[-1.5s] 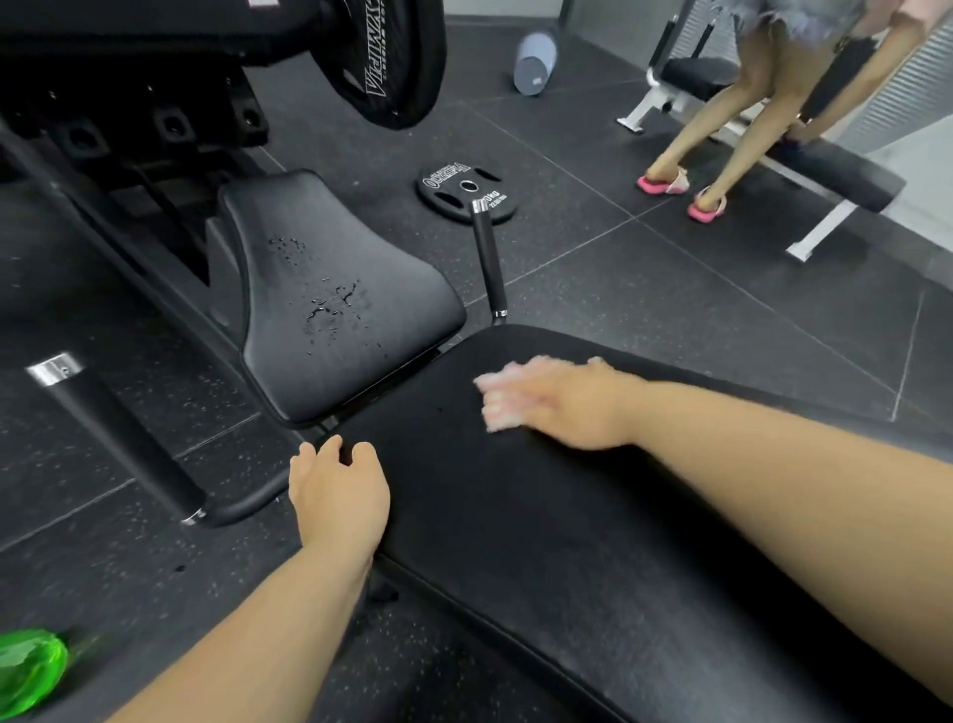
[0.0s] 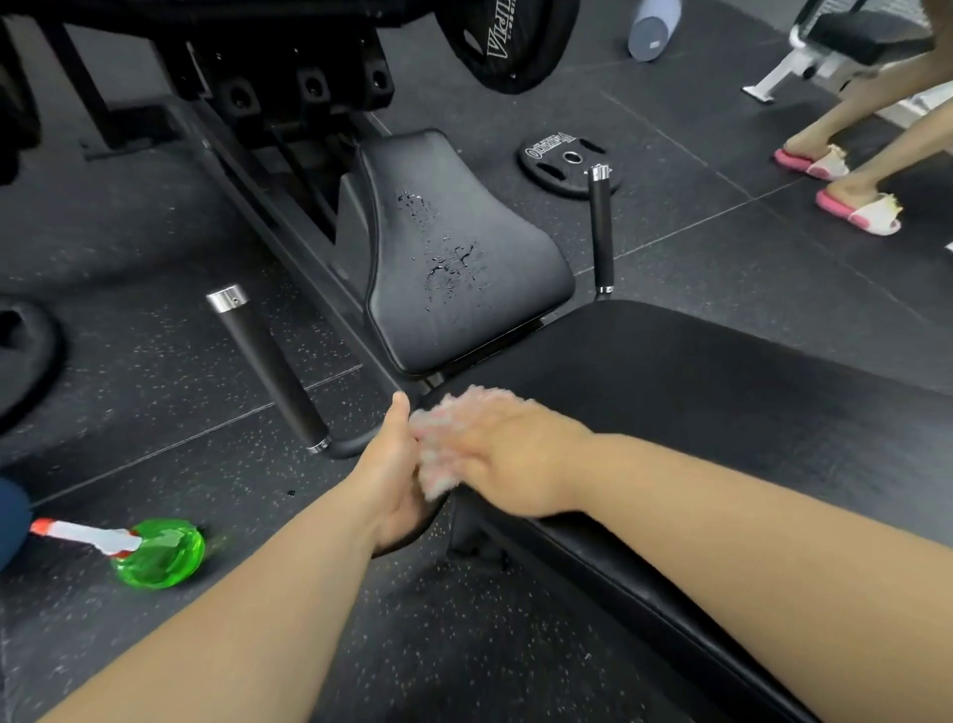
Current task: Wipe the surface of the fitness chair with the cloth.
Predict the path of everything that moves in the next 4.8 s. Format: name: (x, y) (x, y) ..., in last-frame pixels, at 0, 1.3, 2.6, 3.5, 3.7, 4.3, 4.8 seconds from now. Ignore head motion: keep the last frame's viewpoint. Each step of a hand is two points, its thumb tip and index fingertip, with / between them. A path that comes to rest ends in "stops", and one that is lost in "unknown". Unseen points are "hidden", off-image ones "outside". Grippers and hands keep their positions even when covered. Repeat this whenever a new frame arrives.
pink striped cloth: (447, 435) (468, 360) (588, 312) (619, 359) (612, 338) (643, 330) (551, 404)
left hand: (409, 390)/(475, 414) (511, 368)/(519, 365) (598, 315)/(595, 326) (654, 354)/(662, 373) (652, 341)/(656, 366) (678, 336)/(684, 345) (576, 417)/(579, 408)
right hand: (449, 464)/(429, 449) (647, 381)/(659, 346) (656, 372)/(660, 341) (706, 367)/(720, 343) (808, 402)/(812, 360) (870, 402)/(849, 401) (918, 474)/(888, 413)

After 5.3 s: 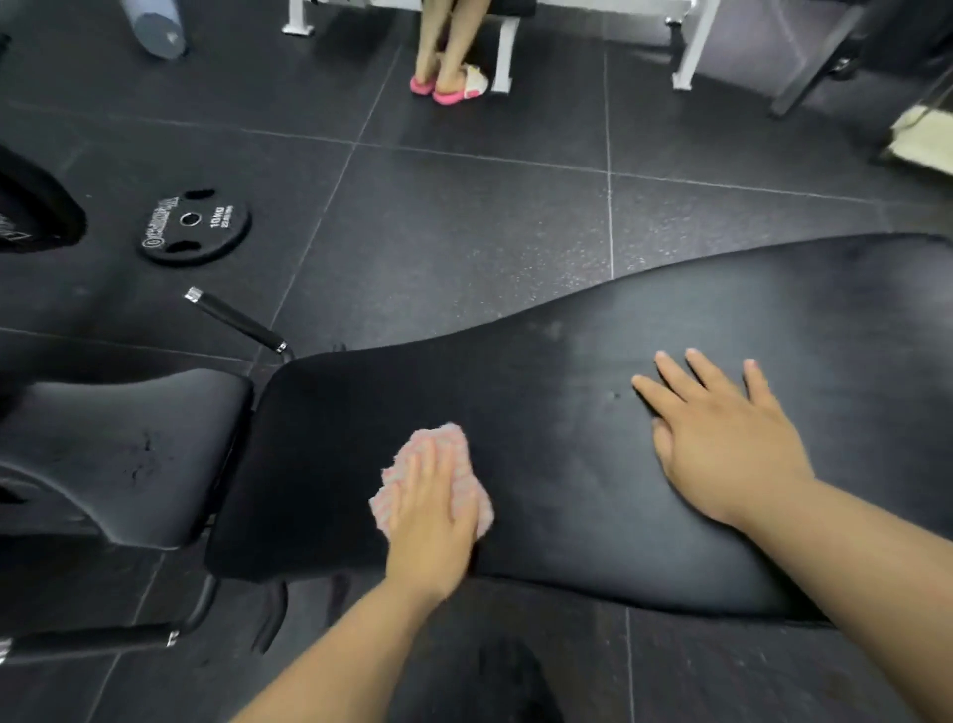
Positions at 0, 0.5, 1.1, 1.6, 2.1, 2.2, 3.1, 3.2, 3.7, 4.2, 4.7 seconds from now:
pink striped cloth: (430, 482) (721, 487) (830, 374) (784, 311) (860, 281) (867, 297) (452, 358) (455, 356) (360, 384) (332, 399) (419, 385)
left hand: (462, 484)/(461, 446) (773, 530)/(755, 457) (875, 400)/(875, 338) (831, 329)/(822, 276) (942, 284)/(910, 261) (919, 324)/(920, 273) (480, 350)/(492, 339) (471, 345)/(475, 346) (379, 385)/(383, 385) (341, 388)/(341, 369) (431, 374)/(431, 347)
right hand: (660, 417)/(645, 387) (938, 397)/(943, 326) outside outside outside outside (631, 329)/(640, 282) (600, 322)/(611, 277) (509, 355)/(529, 309) (515, 351)/(525, 310) (561, 357)/(549, 323)

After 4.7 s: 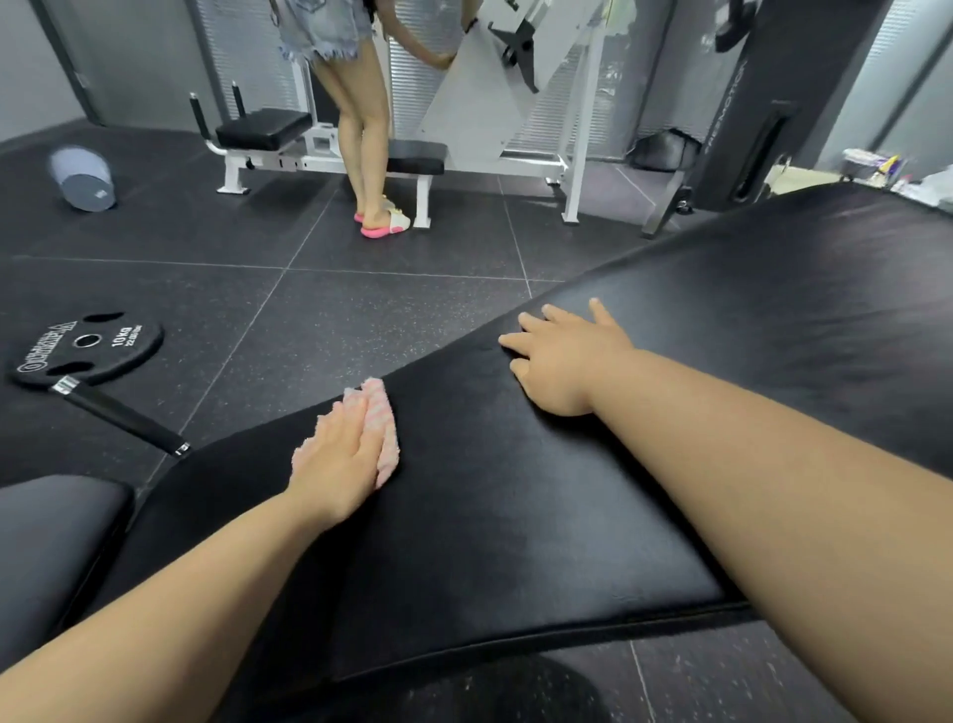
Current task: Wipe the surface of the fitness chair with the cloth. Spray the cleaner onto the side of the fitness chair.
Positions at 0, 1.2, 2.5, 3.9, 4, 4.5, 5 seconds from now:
pink striped cloth: (357, 429) (434, 452) (613, 353) outside outside hidden outside
left hand: (372, 408)/(371, 387) (457, 438)/(443, 398) (641, 356)/(614, 309) outside outside unknown
right hand: (524, 354)/(504, 330) (665, 319)/(643, 310) outside (45, 662)/(50, 655) outside outside outside

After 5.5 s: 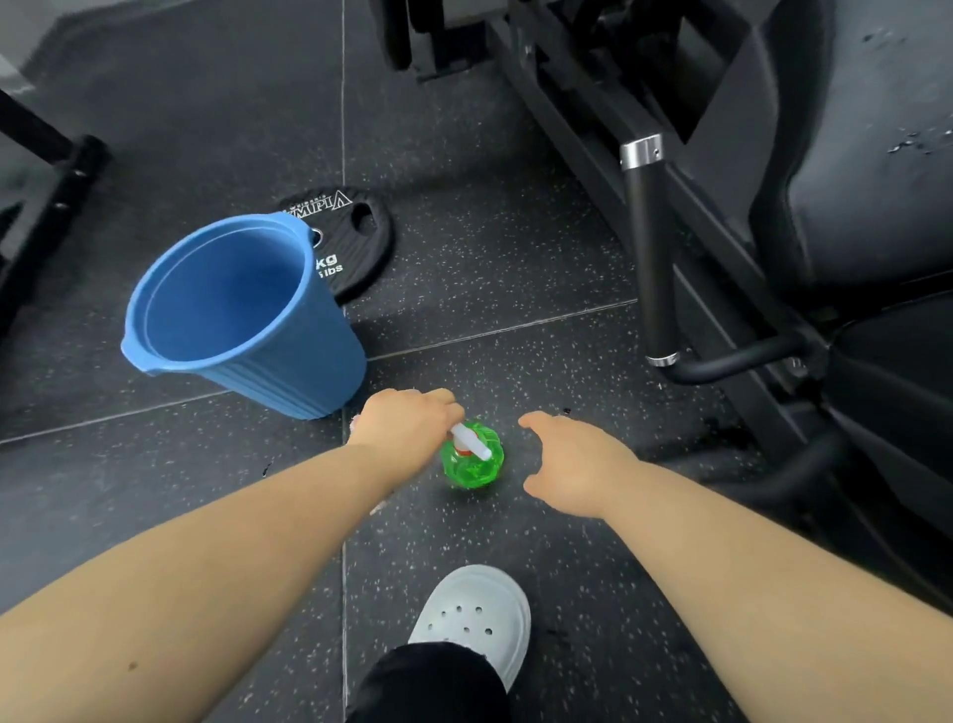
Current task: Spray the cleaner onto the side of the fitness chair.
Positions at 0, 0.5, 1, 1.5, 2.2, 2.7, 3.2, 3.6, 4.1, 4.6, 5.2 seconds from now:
pink striped cloth: (354, 428) (495, 512) (589, 410) (666, 405) (719, 494) outside hidden hidden hidden hidden hidden
green spray bottle: (472, 452) (640, 526) (710, 609) (708, 678) outside outside hidden hidden hidden outside outside
left hand: (439, 417)/(451, 417) (656, 461)/(720, 441) (750, 462)/(820, 379) (721, 370)/(716, 376) (793, 449)/(795, 463) outside unknown
right hand: (529, 473)/(520, 413) (605, 480)/(612, 378) (745, 527)/(734, 448) (829, 614)/(840, 616) outside unknown

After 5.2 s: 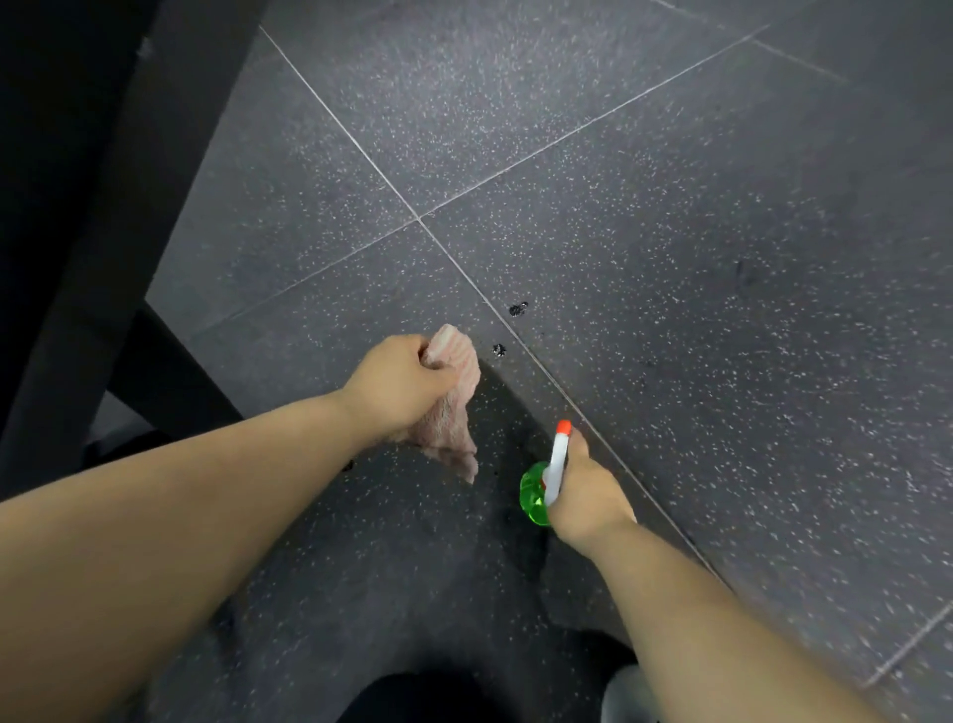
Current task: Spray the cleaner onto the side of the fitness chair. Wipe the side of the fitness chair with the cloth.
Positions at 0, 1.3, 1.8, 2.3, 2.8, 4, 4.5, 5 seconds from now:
pink striped cloth: (447, 402) outside outside outside outside outside outside outside

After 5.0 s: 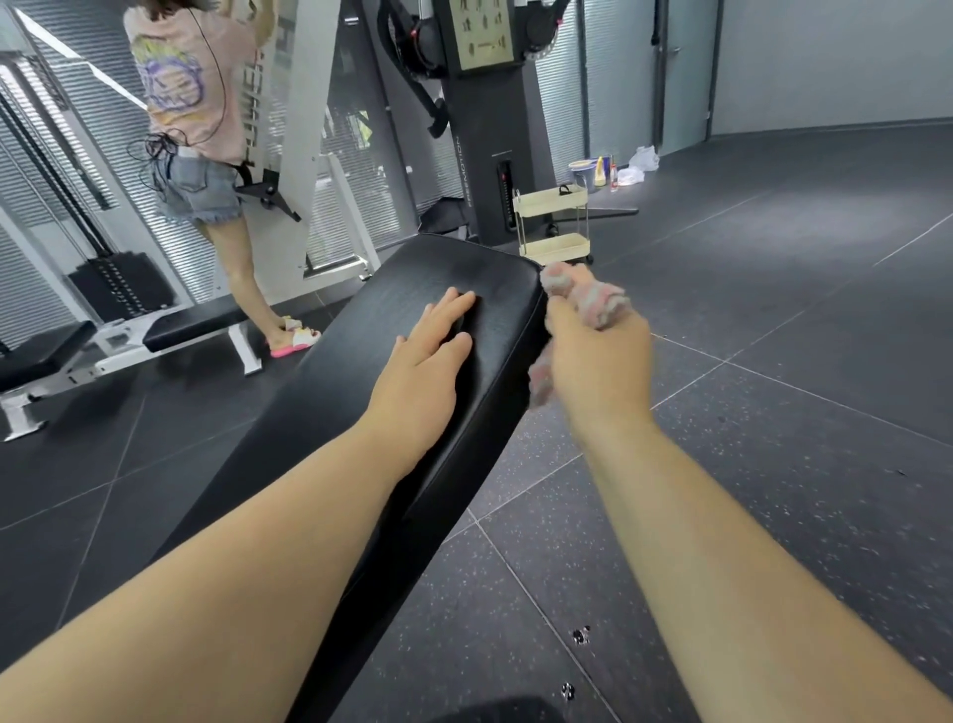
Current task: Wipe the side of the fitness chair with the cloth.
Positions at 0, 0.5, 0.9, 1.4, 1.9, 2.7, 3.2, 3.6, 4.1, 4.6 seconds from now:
pink striped cloth: (572, 313) (604, 353) (576, 330) (562, 334) (596, 366) (558, 369) (537, 373) (505, 489) (530, 480) (504, 524)
left hand: (455, 337)/(475, 286) (455, 332)/(473, 286) (452, 328)/(475, 287) (458, 318)/(470, 281) (446, 342)/(466, 292) (436, 370)/(445, 323) (432, 376)/(443, 325) (409, 396)/(432, 341) (405, 404)/(431, 347) (406, 404)/(434, 349)
right hand: (561, 296)/(543, 307) (587, 335)/(583, 349) (538, 274)/(523, 292) (536, 299)/(536, 305) (577, 332)/(573, 338) (530, 341)/(534, 322) (522, 359)/(522, 335) (496, 468)/(499, 455) (529, 447)/(534, 434) (502, 499)/(507, 503)

